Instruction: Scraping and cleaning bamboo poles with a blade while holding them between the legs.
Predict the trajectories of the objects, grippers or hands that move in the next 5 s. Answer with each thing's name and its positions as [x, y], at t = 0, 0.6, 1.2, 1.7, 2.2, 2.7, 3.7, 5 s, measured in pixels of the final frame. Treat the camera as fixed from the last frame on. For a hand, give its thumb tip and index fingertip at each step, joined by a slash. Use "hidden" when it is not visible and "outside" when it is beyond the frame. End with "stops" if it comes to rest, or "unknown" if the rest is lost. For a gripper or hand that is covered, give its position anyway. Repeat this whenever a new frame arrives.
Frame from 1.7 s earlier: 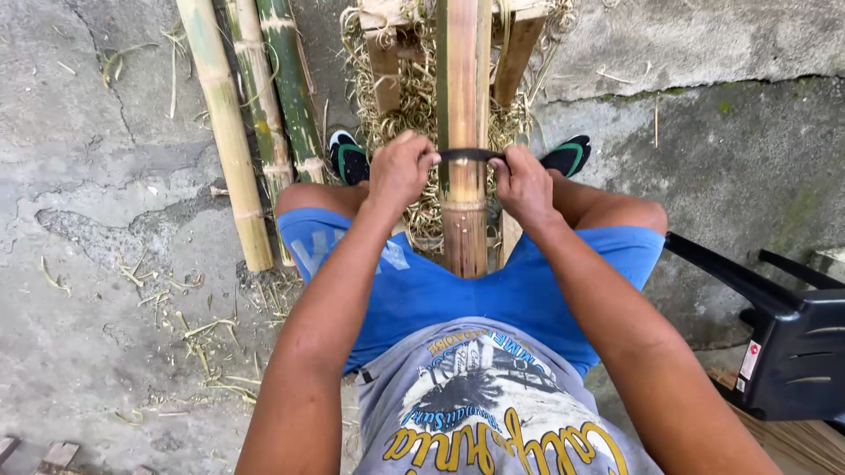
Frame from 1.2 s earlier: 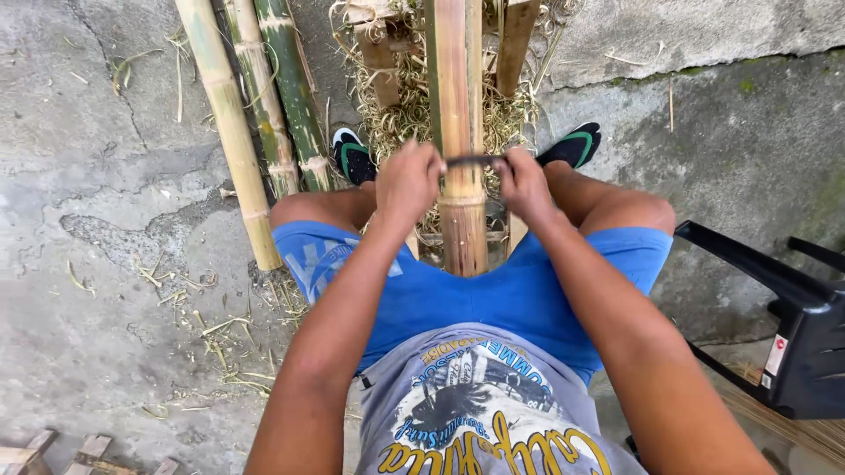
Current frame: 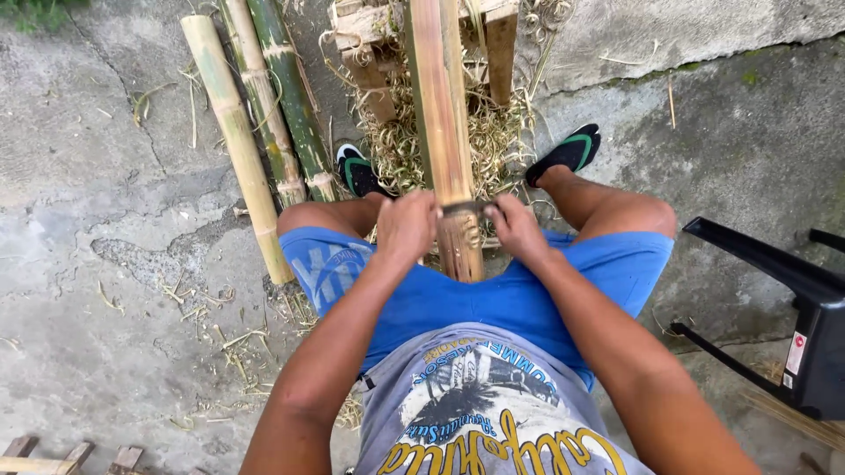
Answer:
curved dark metal blade: [463, 206] [445, 132] [460, 174] [446, 34] [441, 86] [443, 79] [468, 189] [462, 203]
left hand: [433, 204]/[431, 207] [414, 132]/[407, 138] [426, 182]/[424, 183] [411, 32]/[402, 41] [411, 83]/[401, 91] [409, 78]/[401, 89] [438, 198]/[435, 201] [430, 201]/[427, 205]
right hand: [488, 205]/[495, 208] [469, 133]/[481, 139] [482, 178]/[492, 180] [468, 46]/[472, 59] [462, 90]/[470, 103] [462, 85]/[469, 98] [486, 192]/[490, 191] [482, 197]/[492, 201]

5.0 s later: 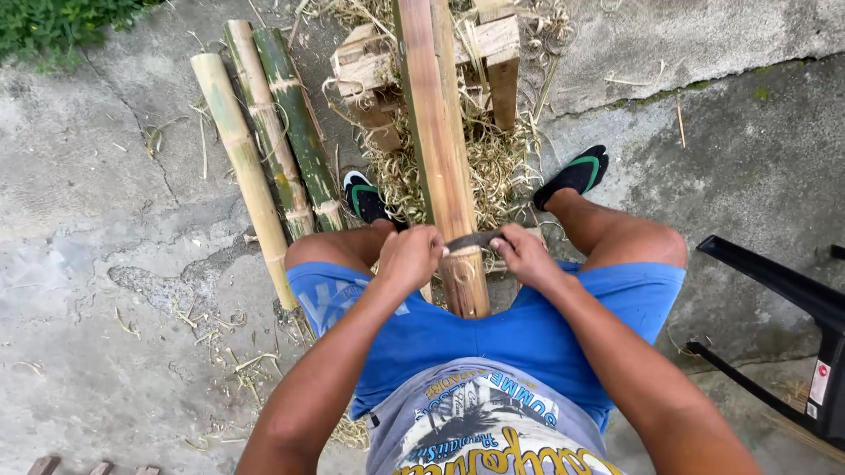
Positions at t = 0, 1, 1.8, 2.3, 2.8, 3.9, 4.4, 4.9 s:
curved dark metal blade: [473, 239] [454, 117] [480, 232] [443, 42] [464, 159] [440, 99] [410, 51] outside
long thick shaved bamboo pole: [434, 108] [434, 108] [434, 108] [434, 108] [434, 108] [423, 125] [417, 100] [417, 100]
left hand: [441, 238]/[437, 242] [427, 118]/[415, 123] [450, 235]/[445, 239] [409, 39]/[398, 43] [434, 160]/[421, 171] [447, 189]/[406, 151] [378, 72]/[363, 45] unknown
right hand: [494, 231]/[504, 234] [474, 126]/[481, 134] [494, 236]/[499, 237] [469, 59]/[474, 75] [487, 172]/[494, 180] [486, 128]/[482, 142] [445, 65]/[462, 74] outside

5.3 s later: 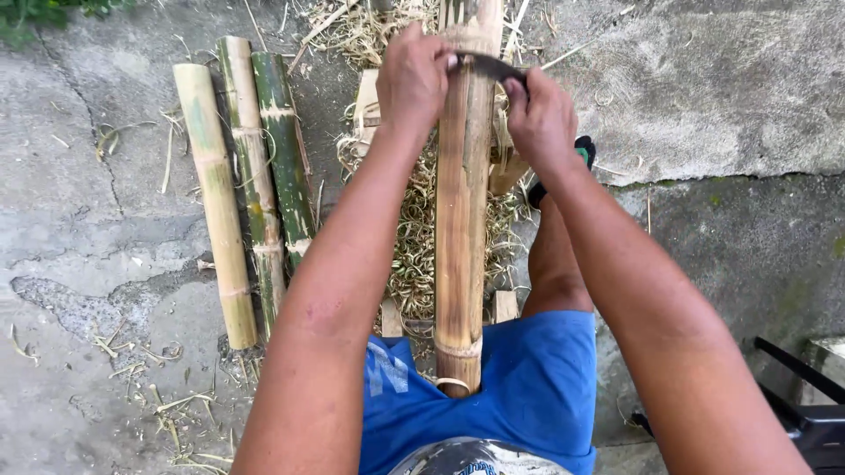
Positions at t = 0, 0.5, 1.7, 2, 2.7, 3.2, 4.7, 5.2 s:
curved dark metal blade: [486, 65] [488, 158] [484, 277] [495, 181] [503, 44] [504, 187] [517, 67] [514, 157]
left hand: [444, 50]/[444, 62] [444, 153]/[442, 159] [445, 259]/[443, 263] [456, 169]/[451, 182] [458, 40]/[451, 52] [466, 183]/[459, 191] [476, 66]/[463, 74] [474, 152]/[467, 156]
right hand: [512, 79]/[520, 97] [511, 163]/[519, 164] [508, 269]/[520, 273] [520, 186]/[531, 194] [528, 50]/[546, 71] [530, 197]/[541, 207] [539, 77]/[553, 94] [533, 164]/[549, 171]

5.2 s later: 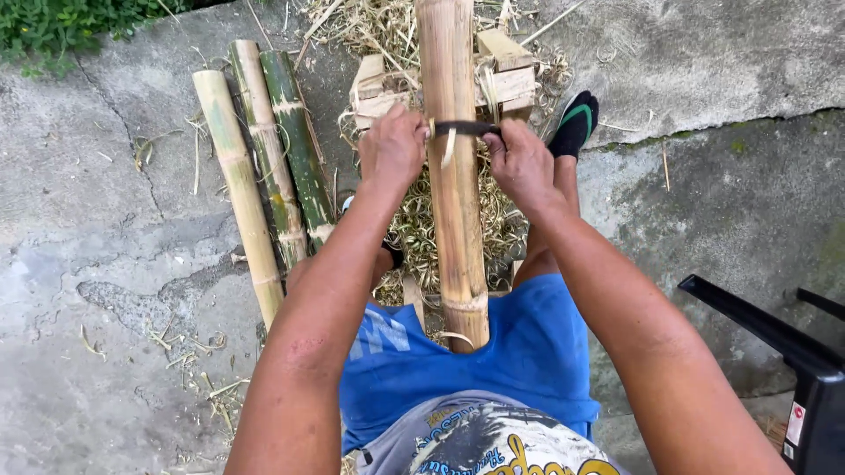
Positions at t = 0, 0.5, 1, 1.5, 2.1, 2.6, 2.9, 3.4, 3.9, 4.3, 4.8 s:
curved dark metal blade: [466, 128] [466, 234] [462, 310] [463, 211] outside [451, 36] [455, 91] [461, 201] [461, 319] [457, 214] outside
left hand: [425, 126]/[419, 131] [428, 233]/[424, 235] [426, 319]/[423, 323] [424, 213]/[421, 216] outside [410, 32]/[399, 40] [412, 85]/[408, 91] [424, 201]/[419, 201] [430, 321]/[426, 323] [416, 217]/[414, 218] outside
right hand: [487, 134]/[504, 140] [487, 235]/[502, 238] [484, 311]/[497, 312] [482, 214]/[496, 217] outside/[493, 5] [473, 48]/[490, 65] [478, 99]/[494, 112] [484, 205]/[498, 209] [486, 313]/[498, 313] [479, 215]/[494, 219] outside/[484, 4]

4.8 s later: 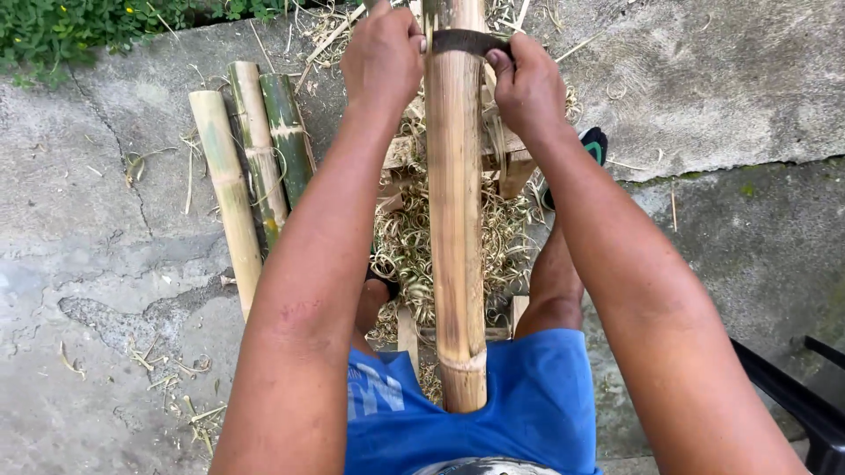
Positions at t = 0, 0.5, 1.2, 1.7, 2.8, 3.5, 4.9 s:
curved dark metal blade: [466, 41] [465, 84] [470, 3] [475, 21] hidden [463, 133] [474, 66]
left hand: [420, 39]/[411, 44] [415, 87]/[406, 98] [421, 7]/[413, 20] [425, 12]/[420, 28] outside [411, 144]/[409, 151] [425, 60]/[416, 76]
right hand: [493, 50]/[513, 64] [491, 91]/[506, 111] [499, 9]/[521, 26] [506, 28]/[519, 52] outside [486, 141]/[503, 151] [499, 75]/[510, 91]

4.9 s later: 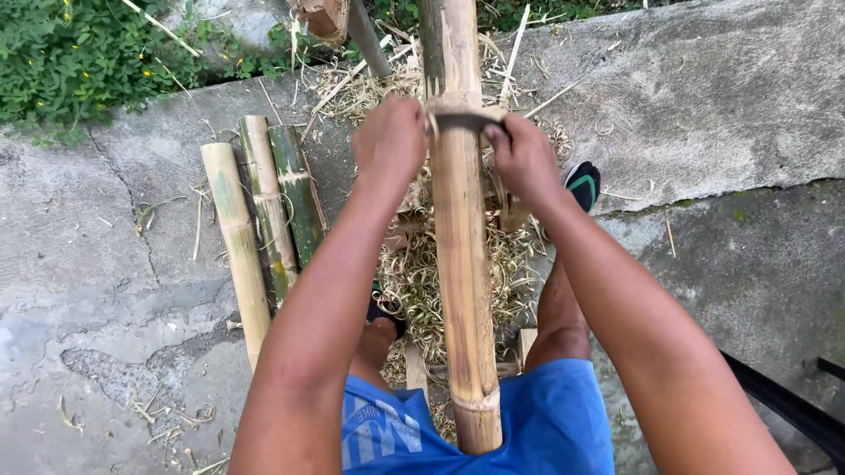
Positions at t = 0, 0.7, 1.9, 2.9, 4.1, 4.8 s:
curved dark metal blade: [466, 121] [470, 29] [477, 320] [461, 133] [464, 126] [465, 63]
left hand: [422, 118]/[415, 133] [423, 27]/[418, 33] [445, 330]/[442, 331] [421, 140]/[416, 156] [417, 138]/[420, 146] [428, 66]/[418, 73]
right hand: [489, 127]/[500, 140] [494, 32]/[497, 38] [500, 324]/[508, 324] [492, 138]/[504, 150] [491, 122]/[508, 137] [493, 72]/[504, 91]

